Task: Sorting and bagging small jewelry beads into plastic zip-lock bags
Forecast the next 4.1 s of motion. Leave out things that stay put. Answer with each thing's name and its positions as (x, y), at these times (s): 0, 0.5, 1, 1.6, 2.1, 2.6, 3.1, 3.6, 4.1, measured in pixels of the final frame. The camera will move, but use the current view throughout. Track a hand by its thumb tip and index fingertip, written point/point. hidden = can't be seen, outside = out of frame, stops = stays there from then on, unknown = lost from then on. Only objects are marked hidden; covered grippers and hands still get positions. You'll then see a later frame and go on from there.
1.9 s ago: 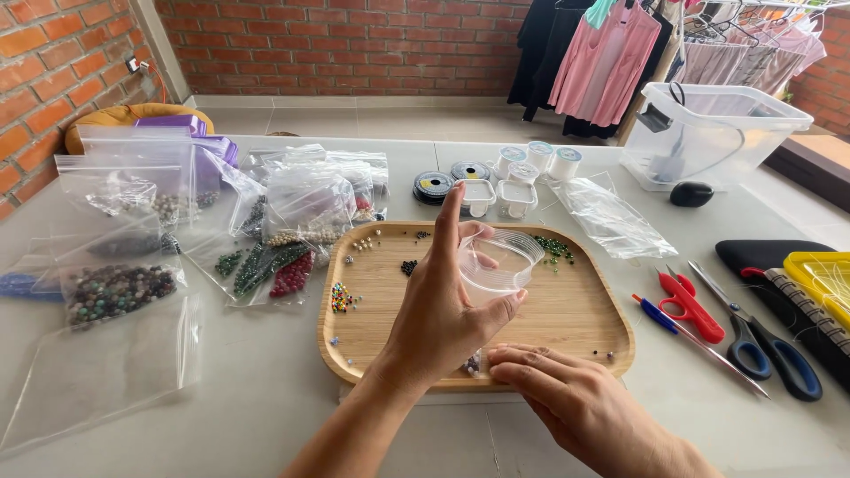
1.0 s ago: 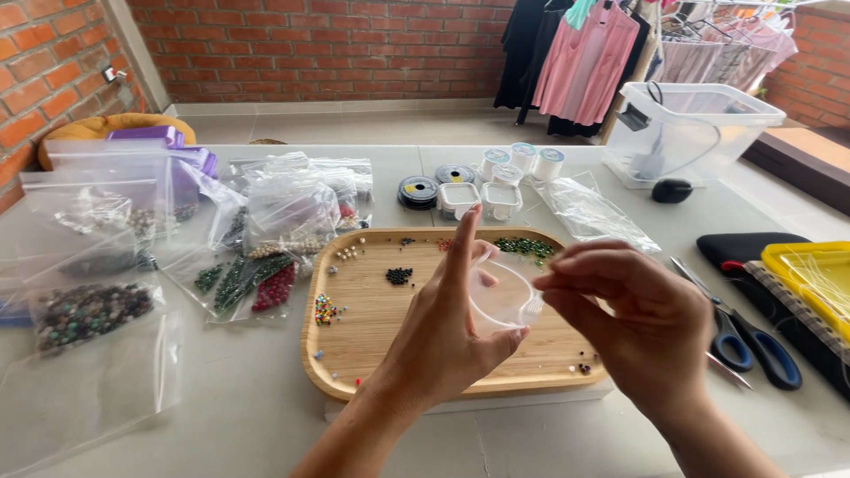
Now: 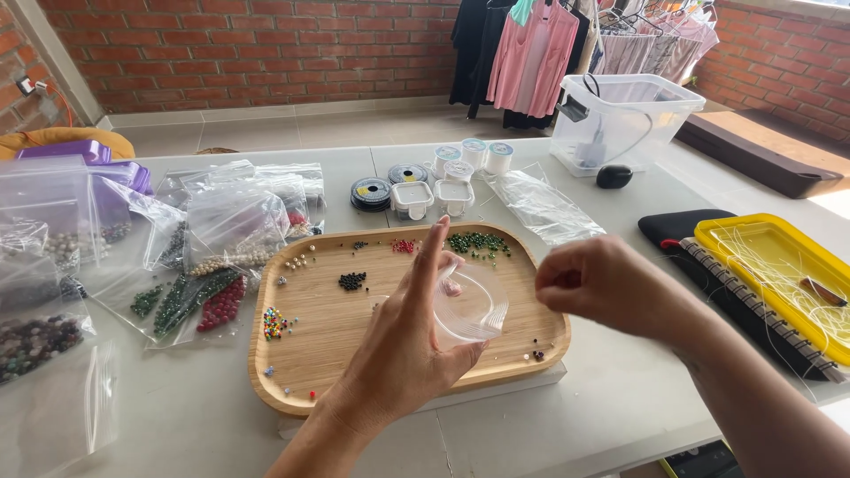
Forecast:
left hand: (485, 345)/(439, 221) (486, 347)/(442, 222) (486, 351)/(442, 221) (483, 350)/(444, 224) (487, 350)/(446, 223) (482, 350)/(445, 224) (480, 344)/(436, 219) (474, 335)/(422, 208) (477, 335)/(423, 209)
right hand: (547, 298)/(543, 304) (556, 342)/(563, 345) (548, 346)/(569, 348) (539, 356)/(558, 359) (543, 338)/(547, 351) (527, 354)/(516, 352) (494, 364)/(498, 378) (503, 357)/(501, 360) (519, 316)/(518, 325)

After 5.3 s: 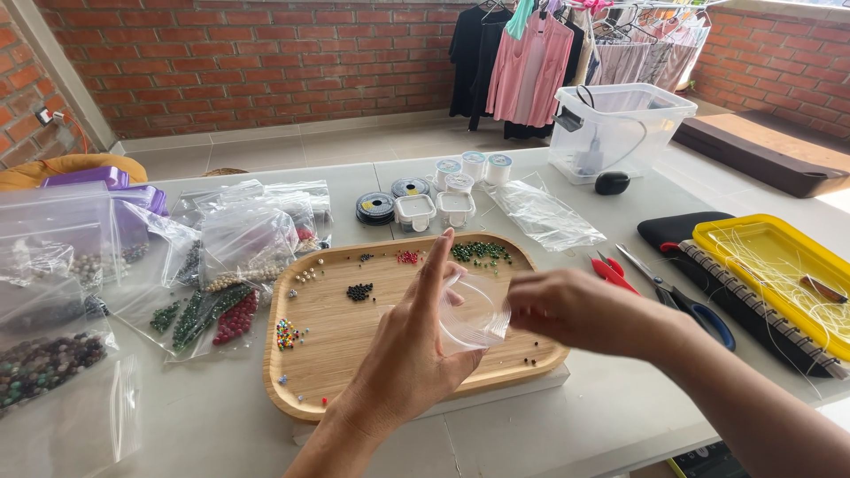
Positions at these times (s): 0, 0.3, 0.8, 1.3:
right hand: (505, 325)/(526, 328) (491, 293)/(492, 291) (541, 356)/(549, 363) (545, 325)/(549, 335)

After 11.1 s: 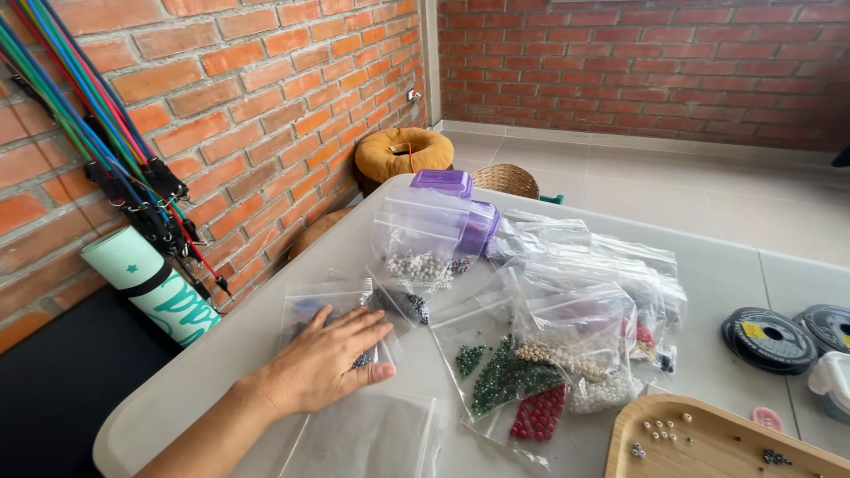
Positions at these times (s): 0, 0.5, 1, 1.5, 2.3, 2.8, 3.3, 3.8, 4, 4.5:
bunch of zip bags with cream and white beads: (574, 339) (590, 348) (457, 338) (407, 341) (432, 369) (390, 328) (372, 304) (333, 285) (333, 283) (345, 283)
zip bags with pink and cream beads: (637, 325) (637, 325) (637, 325) (604, 314) (397, 331) (362, 296) (329, 278) (280, 266) stops
zip bag of green beads: (498, 365) (498, 365) (498, 365) (498, 365) (498, 365) (498, 365) (495, 368) (566, 441) (575, 418) (575, 418)
zip bag with a few gold beads: hidden hidden hidden hidden hidden (506, 322) (506, 322) (506, 322) (506, 322) (594, 304)
zip bag of blue-grey pearl beads: (332, 332) (317, 354) stops
left hand: (396, 367)/(394, 318) (586, 336)/(531, 255) (439, 311)/(437, 232) (389, 312)/(402, 287) (400, 323)/(436, 296) (364, 293)/(379, 297) (324, 273)/(344, 270) (277, 262)/(294, 254) (276, 256)/(288, 251) (278, 262)/(295, 257)

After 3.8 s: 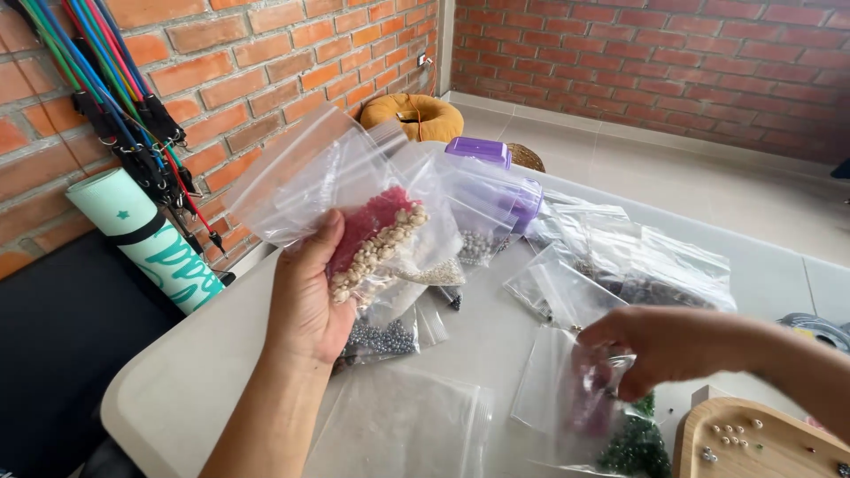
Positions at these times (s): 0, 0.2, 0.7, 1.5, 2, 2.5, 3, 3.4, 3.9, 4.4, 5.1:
bunch of zip bags with cream and white beads: (405, 246) (407, 244) (411, 246) hidden hidden hidden (402, 257) (423, 274) (419, 259) (351, 230) (344, 225)
zip bags with pink and cream beads: (352, 219) (349, 219) (347, 218) hidden hidden hidden (342, 233) (359, 242) (353, 233) (270, 216) (265, 213)
zip bag of green beads: (618, 425) (626, 407) stops
zip bag with a few gold beads: (558, 303) (558, 303) (655, 290) (675, 340) stops
zip bag of lilac and dark beads: (657, 281) (657, 281) (657, 281) (657, 281) (657, 281) (657, 281) (657, 281) (671, 291) (721, 314) (715, 308) (715, 308)
zip bags of pearl and multicolored beads: (475, 223) (475, 223) (475, 223) (475, 223) (475, 223) (475, 223) (475, 223) (475, 223) (475, 223) (459, 216) (444, 319)
right hand: (630, 396)/(592, 376) (608, 331)/(591, 289) (673, 275)/(654, 292) outside/(834, 333) outside outside (623, 300)/(611, 217) (640, 274)/(626, 257) (687, 287)/(676, 238) (484, 231)/(491, 229) (497, 259)/(489, 257)

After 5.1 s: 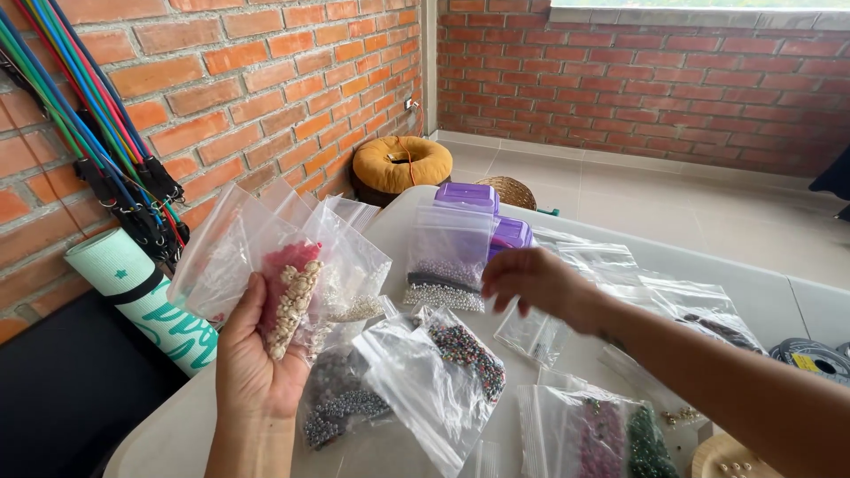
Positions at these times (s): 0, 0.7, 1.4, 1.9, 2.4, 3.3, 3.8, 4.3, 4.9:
bunch of zip bags with cream and white beads: (343, 279) (351, 284) (451, 339) (460, 357) stops
zip bags with pink and cream beads: (266, 272) (282, 275) (440, 290) (453, 320) stops
zip bag of small white beads: (446, 266) (513, 266) (554, 348) stops
zip bag of black seed beads: (445, 275) (510, 259) (622, 246) outside hidden hidden outside outside outside
left hand: (258, 276)/(279, 262) (273, 276)/(285, 262) (440, 289)/(406, 261) outside/(846, 427) unknown
right hand: (492, 300)/(484, 299) (518, 240)/(521, 224) (628, 210)/(664, 227) outside outside outside outside outside outside

